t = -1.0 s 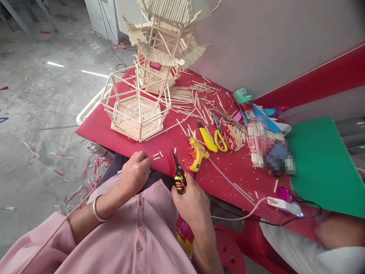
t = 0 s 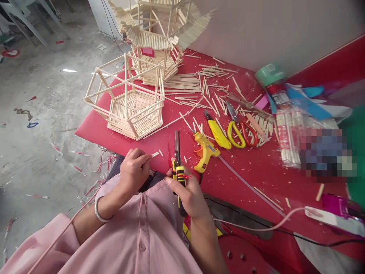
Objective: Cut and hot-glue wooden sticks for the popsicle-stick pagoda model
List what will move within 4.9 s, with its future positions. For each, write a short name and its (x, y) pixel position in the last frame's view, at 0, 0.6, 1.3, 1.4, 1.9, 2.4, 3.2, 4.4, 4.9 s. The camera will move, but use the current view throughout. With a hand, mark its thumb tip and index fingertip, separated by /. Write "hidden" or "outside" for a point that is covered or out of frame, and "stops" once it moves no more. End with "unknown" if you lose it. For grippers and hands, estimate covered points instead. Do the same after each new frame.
yellow and black cutting snips: (179, 171) (178, 172) (179, 172) (179, 172) (180, 173) (164, 194) (158, 192) (163, 196) (184, 186)
thin wooden stick: (139, 161) (139, 161) (139, 160) (139, 160) (139, 160) (136, 166) (128, 173) (133, 170) (133, 167)
left hand: (148, 157)/(152, 159) (148, 157)/(153, 159) (148, 157)/(153, 158) (148, 157)/(153, 158) (148, 157)/(153, 159) (148, 161)/(154, 162) (140, 173)/(148, 171) (147, 164)/(152, 169) (144, 163)/(153, 163)
right hand: (168, 176)/(172, 175) (167, 177)/(172, 176) (168, 177)/(172, 176) (167, 177)/(172, 176) (169, 178)/(172, 177) (159, 209)/(157, 199) (150, 208)/(150, 193) (154, 215)/(153, 191) (179, 199)/(185, 178)

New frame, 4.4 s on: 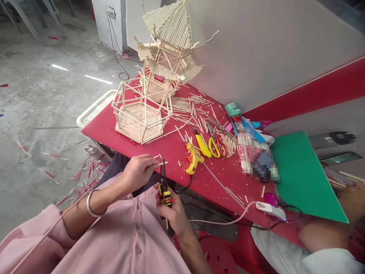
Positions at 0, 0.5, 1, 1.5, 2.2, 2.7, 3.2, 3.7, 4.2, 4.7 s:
yellow and black cutting snips: (165, 192) (180, 185) (177, 176) (172, 174) (171, 174) (171, 174) (171, 175) (170, 185) (165, 187) (164, 185)
thin wooden stick: (144, 167) (140, 166) (142, 162) (144, 161) (144, 161) (143, 161) (144, 161) (149, 159) (147, 162) (149, 164)
left hand: (157, 163)/(159, 168) (150, 163)/(157, 164) (151, 160)/(154, 163) (152, 158)/(155, 161) (152, 157)/(155, 160) (152, 158)/(155, 160) (152, 158)/(155, 160) (157, 155)/(160, 157) (154, 164)/(162, 163) (156, 166)/(164, 163)
right hand: (158, 208)/(156, 189) (177, 195)/(181, 178) (173, 183)/(182, 171) (171, 181)/(177, 169) (171, 181)/(177, 169) (171, 182)/(177, 169) (172, 182)/(177, 169) (167, 196)/(168, 173) (158, 201)/(157, 189) (158, 198)/(158, 183)

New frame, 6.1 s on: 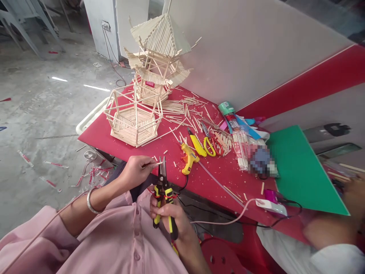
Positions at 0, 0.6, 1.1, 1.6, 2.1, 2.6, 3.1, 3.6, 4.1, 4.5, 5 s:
yellow and black cutting snips: (163, 191) (163, 184) (177, 174) (174, 172) (172, 171) (172, 172) (172, 172) (172, 169) (172, 173) (169, 180) (163, 186)
thin wooden stick: (144, 165) (150, 160) (145, 160) (142, 163) (141, 164) (141, 163) (141, 163) (142, 163) (141, 163) (140, 164) (148, 163)
left hand: (157, 163)/(154, 169) (158, 160)/(161, 160) (156, 157)/(157, 158) (149, 160)/(150, 162) (148, 161)/(150, 162) (147, 161)/(151, 162) (148, 160)/(151, 162) (148, 160)/(151, 162) (149, 161)/(150, 162) (149, 163)/(149, 163) (155, 161)/(159, 161)
right hand: (160, 210)/(152, 190) (155, 195)/(154, 180) (175, 186)/(170, 174) (175, 180)/(167, 171) (173, 181)/(168, 174) (172, 182)/(168, 175) (172, 182)/(168, 175) (173, 178)/(164, 167) (173, 184)/(165, 170) (168, 194)/(161, 177) (158, 201)/(155, 189)

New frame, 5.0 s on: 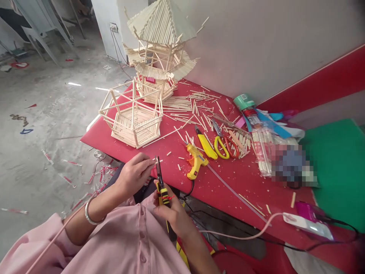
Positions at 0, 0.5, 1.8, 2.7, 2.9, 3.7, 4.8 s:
yellow and black cutting snips: (163, 193) (162, 190) (164, 194) (169, 194) (168, 191) (175, 181) (177, 167)
left hand: (152, 164)/(158, 165) (150, 167)/(157, 166) (154, 164)/(150, 170) (151, 170)/(149, 179) (148, 171)/(148, 179) (146, 165)/(150, 166) (147, 164)/(150, 165)
right hand: (157, 209)/(155, 195) (155, 206)/(155, 194) (156, 207)/(155, 192) (163, 206)/(164, 185) (166, 201)/(171, 182) (175, 197)/(167, 180) (179, 183)/(165, 166)

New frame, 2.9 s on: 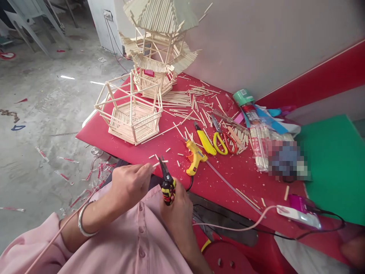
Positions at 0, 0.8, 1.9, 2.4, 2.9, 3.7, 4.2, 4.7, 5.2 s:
yellow and black cutting snips: (168, 187) (174, 178) (176, 164) (176, 164) (176, 163) (176, 163) (176, 164) (168, 188) (158, 199)
thin wooden stick: (148, 167) (140, 162) (143, 163) (142, 163) (142, 163) (142, 163) (142, 162) (142, 163) (139, 166)
left hand: (148, 168)/(147, 177) (145, 162)/(149, 163) (146, 161)/(149, 162) (149, 160)/(149, 161) (148, 160)/(149, 161) (148, 159)/(150, 160) (149, 160)/(150, 160) (148, 160)/(149, 161) (144, 165)/(146, 166)
right hand: (166, 197)/(170, 179) (175, 194)/(166, 177) (178, 179)/(164, 163) (178, 179)/(165, 162) (178, 178)/(164, 163) (178, 178)/(165, 162) (177, 179)/(165, 163) (165, 204)/(159, 184) (157, 218)/(150, 201)

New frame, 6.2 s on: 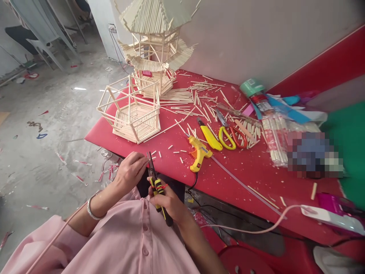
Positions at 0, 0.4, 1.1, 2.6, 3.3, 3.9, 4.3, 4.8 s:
thin wooden stick: (140, 164) (142, 162) (144, 163) (148, 162) (144, 162) stops
left hand: (146, 162)/(151, 161) (149, 161)/(154, 159) (149, 161)/(156, 159) (150, 162)/(153, 163) (148, 159)/(139, 171) (151, 160)/(145, 170) (147, 157)/(143, 167) (147, 158)/(146, 167)
right hand: (152, 199)/(148, 183) (153, 195)/(150, 179) stops

